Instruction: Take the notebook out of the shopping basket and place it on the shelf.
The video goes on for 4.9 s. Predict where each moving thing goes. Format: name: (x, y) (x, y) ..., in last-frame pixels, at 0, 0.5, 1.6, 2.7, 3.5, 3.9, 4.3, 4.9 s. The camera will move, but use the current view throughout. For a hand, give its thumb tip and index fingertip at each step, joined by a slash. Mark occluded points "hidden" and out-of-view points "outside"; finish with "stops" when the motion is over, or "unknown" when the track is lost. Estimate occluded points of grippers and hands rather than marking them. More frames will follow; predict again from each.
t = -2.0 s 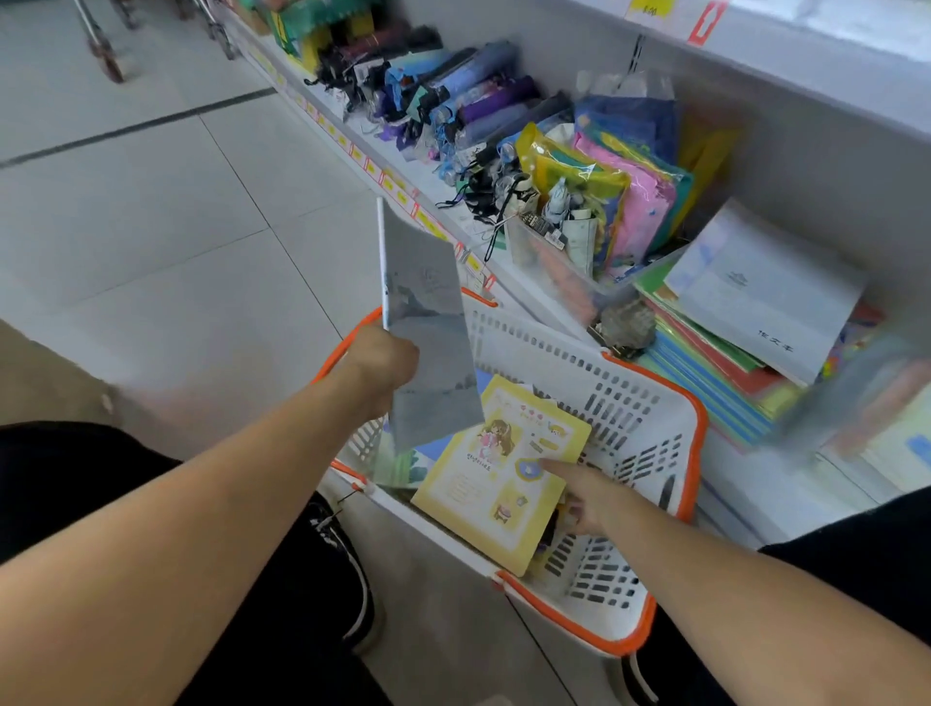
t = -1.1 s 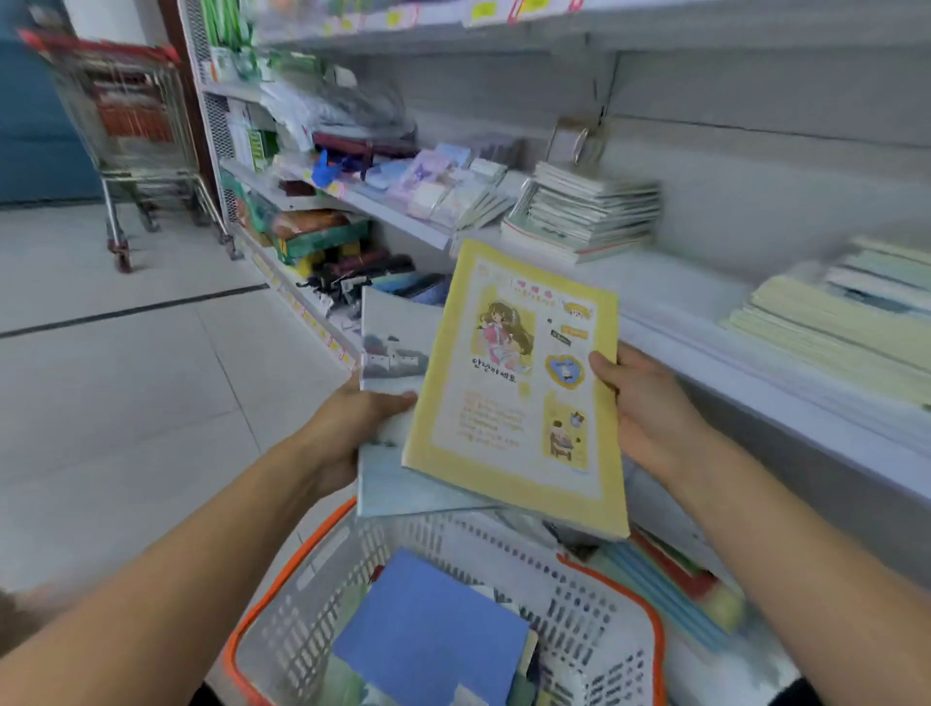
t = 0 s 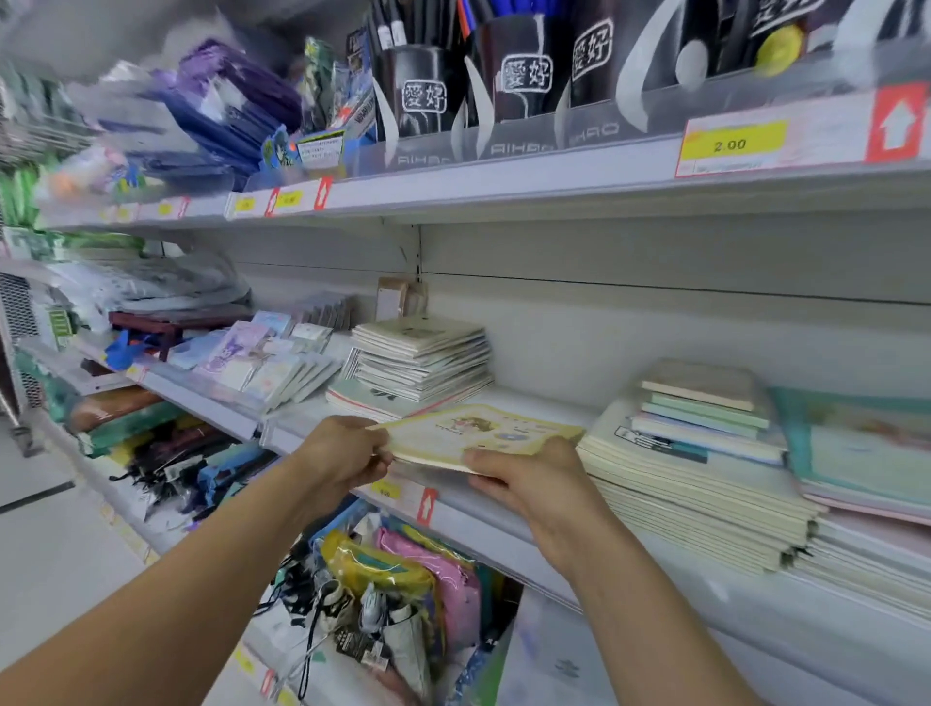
yellow cartoon notebook: (477, 434) (509, 421) (517, 419) (563, 418) stops
left hand: (385, 439)/(392, 441) (434, 450)/(417, 431) (463, 425)/(432, 415) (371, 542)/(367, 549) outside outside outside outside
right hand: (464, 462)/(477, 445) (509, 467)/(506, 456) (514, 470)/(532, 443) (431, 461)/(430, 460) outside outside outside outside

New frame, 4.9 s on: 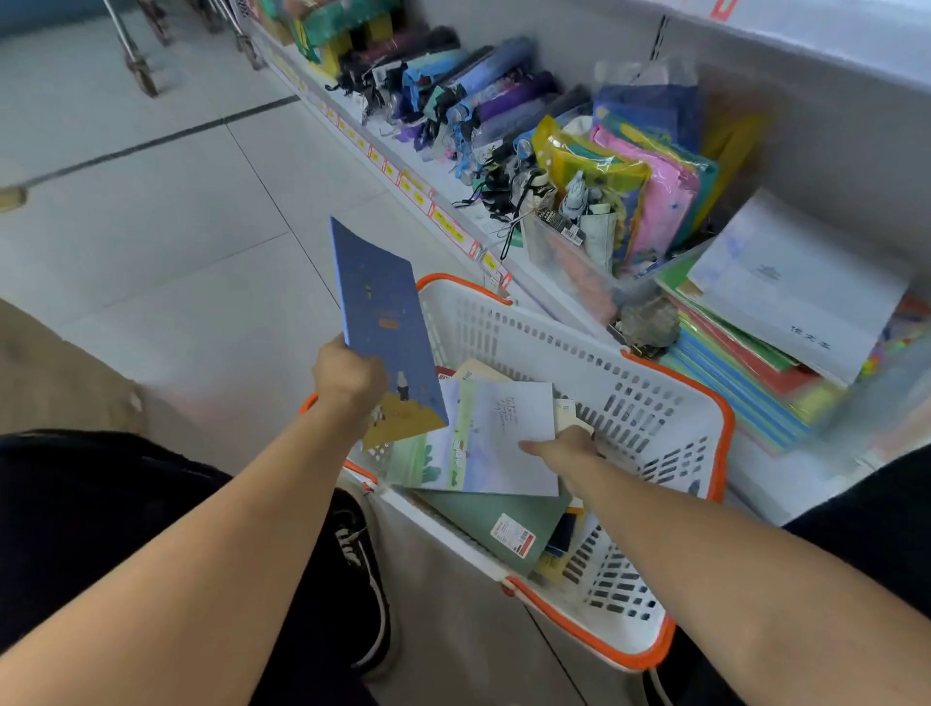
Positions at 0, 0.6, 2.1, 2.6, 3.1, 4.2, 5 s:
blue notebook: (387, 332) (368, 246) hidden hidden hidden hidden hidden
watercolor landscape notebook: (477, 437) (522, 360) outside outside outside stops
green and white DREAM notebook: (495, 520) (495, 520) hidden hidden hidden (489, 422) (427, 350)
cream notebook with tree drawing: (480, 373) (480, 373) (480, 373) (480, 373) (480, 373) (480, 373) (520, 448)
left hand: (375, 348)/(379, 353) (342, 298)/(356, 279) outside outside outside (484, 333)/(456, 373) (384, 359)/(388, 330)
right hand: (516, 449)/(540, 455) (557, 308)/(541, 278) outside outside outside (542, 381)/(540, 380) (551, 458)/(580, 434)

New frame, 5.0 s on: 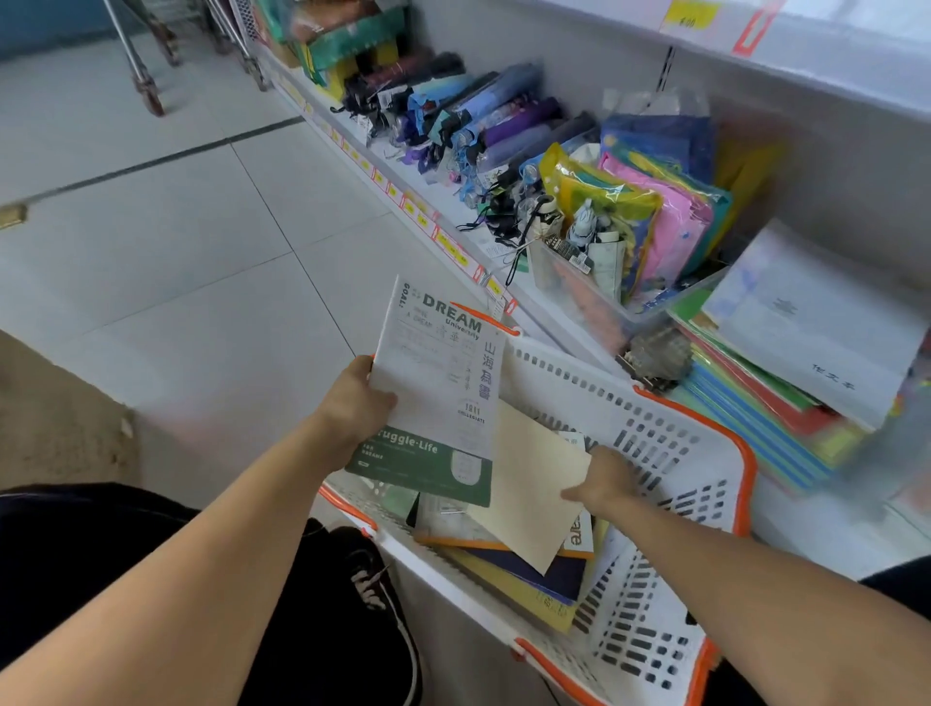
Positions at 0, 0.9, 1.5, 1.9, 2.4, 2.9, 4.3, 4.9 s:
green and white DREAM notebook: (433, 393) (469, 98) (638, 183) outside (575, 215) (687, 175) hidden hidden
cream notebook with tree drawing: (527, 483) (561, 11) outside outside outside outside outside hidden
Passcare notebook: (458, 521) (458, 521) hidden hidden hidden hidden hidden (512, 487)
left hand: (387, 395)/(391, 364) (348, 128)/(412, 157) (554, 116)/(556, 75) (515, 9)/outside (578, 41)/outside (637, 51)/outside outside (491, 448)/(469, 426)
right hand: (560, 496)/(590, 470) (633, 277)/(603, 226) (768, 27)/(712, 63) (866, 1)/(824, 1) outside outside outside (557, 484)/(573, 479)

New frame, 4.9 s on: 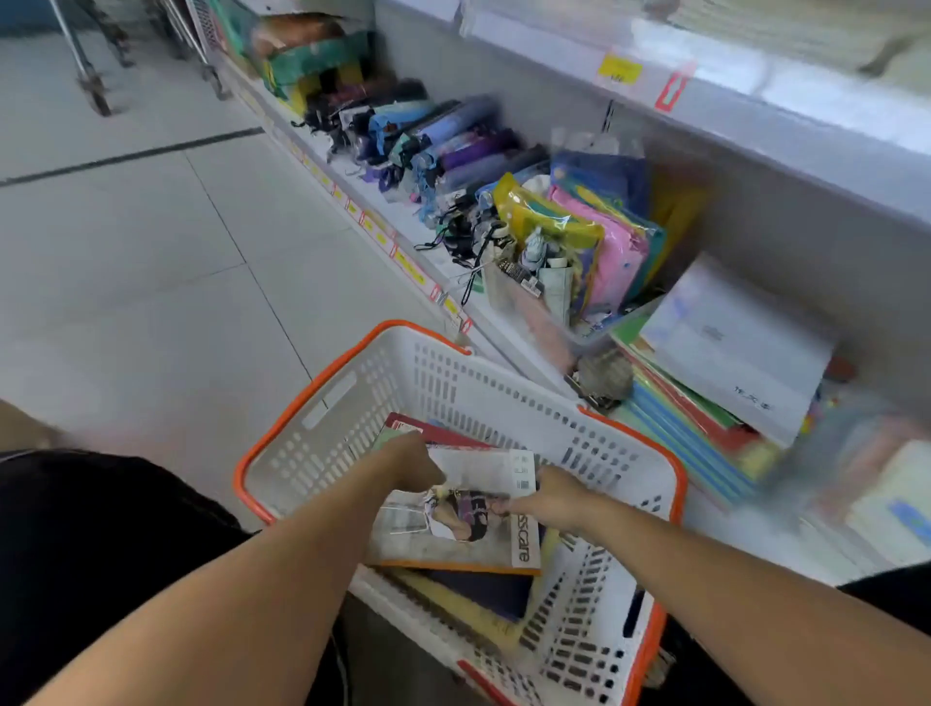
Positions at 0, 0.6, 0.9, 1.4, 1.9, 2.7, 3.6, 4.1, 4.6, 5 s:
Passcare notebook: (454, 509) (452, 501) (474, 426) (395, 394) (332, 396) (390, 317) outside outside outside (457, 39)
dark constellation notebook: (487, 590) (487, 590) (487, 590) (449, 537) (450, 525) (391, 213) outside outside outside outside
left hand: (438, 469)/(418, 447) (414, 529)/(399, 531) (440, 409)/(401, 371) (385, 408)/(383, 403) (331, 412)/(331, 405) (355, 323)/(364, 296) (539, 107)/outside (489, 34)/(556, 26) outside/(425, 12) (324, 34)/(335, 71)
right hand: (502, 504)/(518, 499) (508, 528)/(516, 523) (535, 388)/(522, 371) (501, 493)/(524, 490) (493, 527)/(551, 480) (516, 299)/(455, 231) (628, 150)/(628, 126) (714, 127)/(698, 119) (803, 72)/(789, 43) outside

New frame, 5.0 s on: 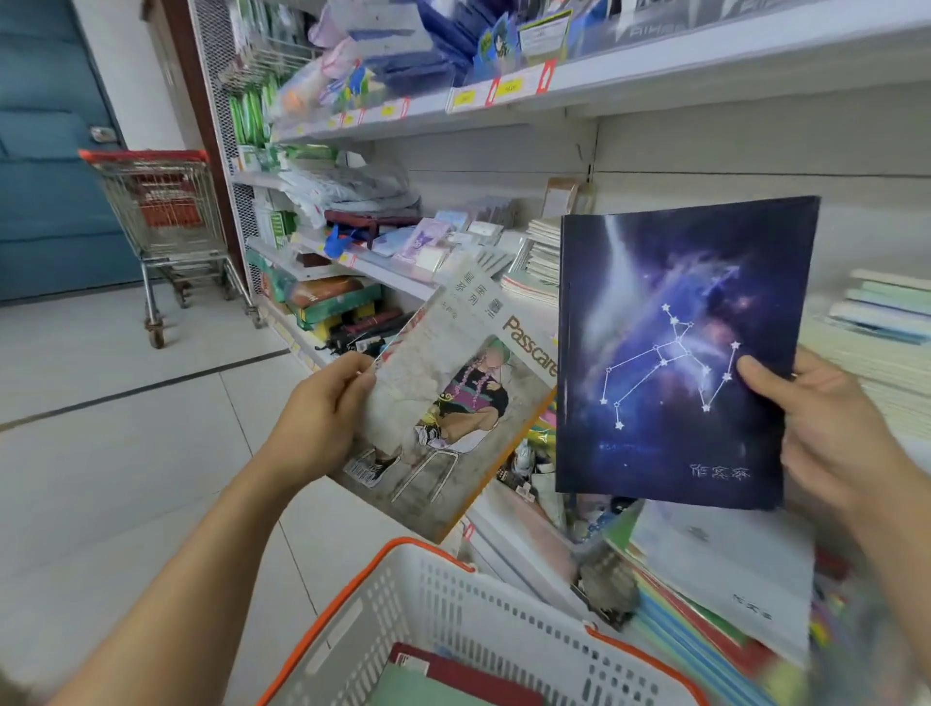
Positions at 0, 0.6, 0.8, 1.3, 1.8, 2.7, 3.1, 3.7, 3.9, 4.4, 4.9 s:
Passcare notebook: (454, 405) (458, 381) (493, 370) (503, 437) (437, 391) (440, 340) hidden hidden hidden hidden hidden
dark constellation notebook: (678, 354) (543, 430) (579, 401) (556, 454) (784, 298) (536, 419) (612, 302) (708, 281) (707, 283) (712, 293) (712, 293)
left hand: (369, 375)/(375, 394) (459, 391)/(477, 404) (450, 367)/(509, 379) (515, 410)/(565, 436) (405, 381)/(402, 355) (494, 407)/(480, 368) (546, 302)/(553, 315) (618, 306)/(617, 299) (609, 316)/(605, 307) (559, 307)/(566, 283) outside
right hand: (739, 361)/(727, 341) (598, 430)/(591, 394) (628, 410)/(624, 371) (565, 453)/(555, 428) (702, 354)/(657, 346) (596, 400)/(608, 397) (648, 342)/(637, 330) (683, 318)/(702, 309) (677, 317)/(696, 308) (667, 295)/(701, 264) outside

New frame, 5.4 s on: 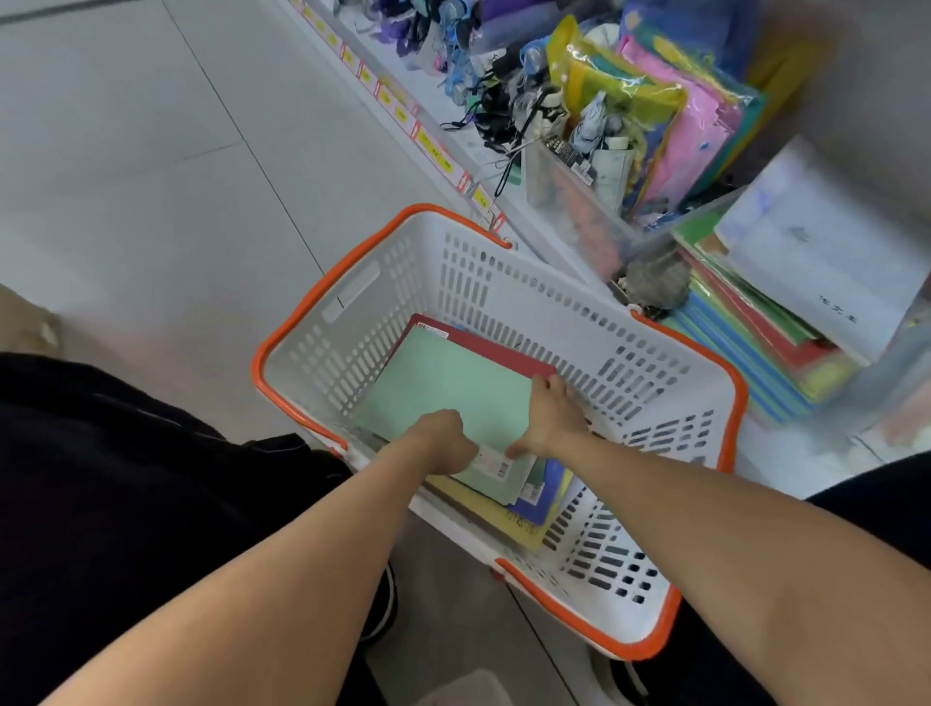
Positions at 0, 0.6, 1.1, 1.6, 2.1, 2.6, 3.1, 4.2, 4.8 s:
light green notebook: (448, 408) (502, 403) (394, 280) (413, 295) (409, 208) outside hidden hidden hidden
red and white DREAM notebook: (487, 348) (487, 348) (472, 396) (495, 404) (446, 384) (722, 55) outside outside outside
left hand: (474, 440)/(456, 426) (444, 350)/(471, 347) (364, 318)/(388, 287) (369, 340)/(390, 299) (361, 292)/(376, 230) outside outside outside outside
right hand: (504, 454)/(543, 385) (446, 402)/(456, 373) (517, 398)/(548, 399) (514, 389)/(541, 384) (517, 343)/(507, 309) outside outside outside outside

